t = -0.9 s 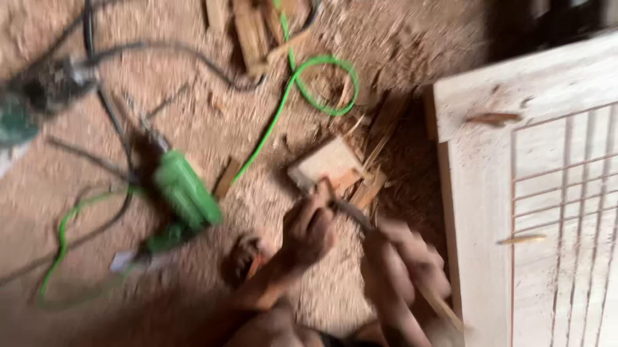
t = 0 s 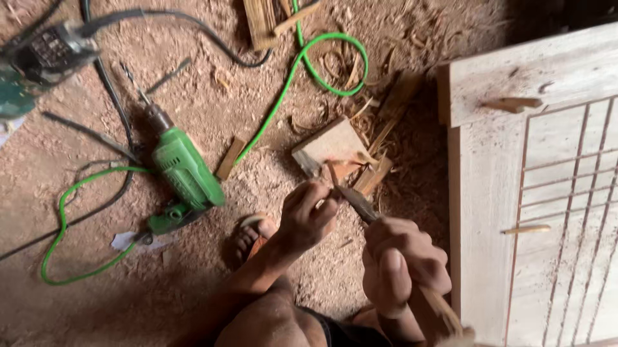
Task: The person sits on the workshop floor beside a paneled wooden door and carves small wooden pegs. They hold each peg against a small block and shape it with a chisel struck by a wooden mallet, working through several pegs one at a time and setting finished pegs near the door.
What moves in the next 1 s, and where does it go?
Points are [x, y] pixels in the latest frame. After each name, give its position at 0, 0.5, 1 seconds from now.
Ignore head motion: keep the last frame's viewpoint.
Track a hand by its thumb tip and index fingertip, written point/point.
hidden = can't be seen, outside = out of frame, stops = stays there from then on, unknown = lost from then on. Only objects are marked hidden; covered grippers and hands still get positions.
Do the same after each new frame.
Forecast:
wooden-handled chisel: [398, 253] [373, 212] [391, 181]
right hand: [382, 234]/[378, 232] [377, 215]/[369, 222] [379, 155]/[377, 164]

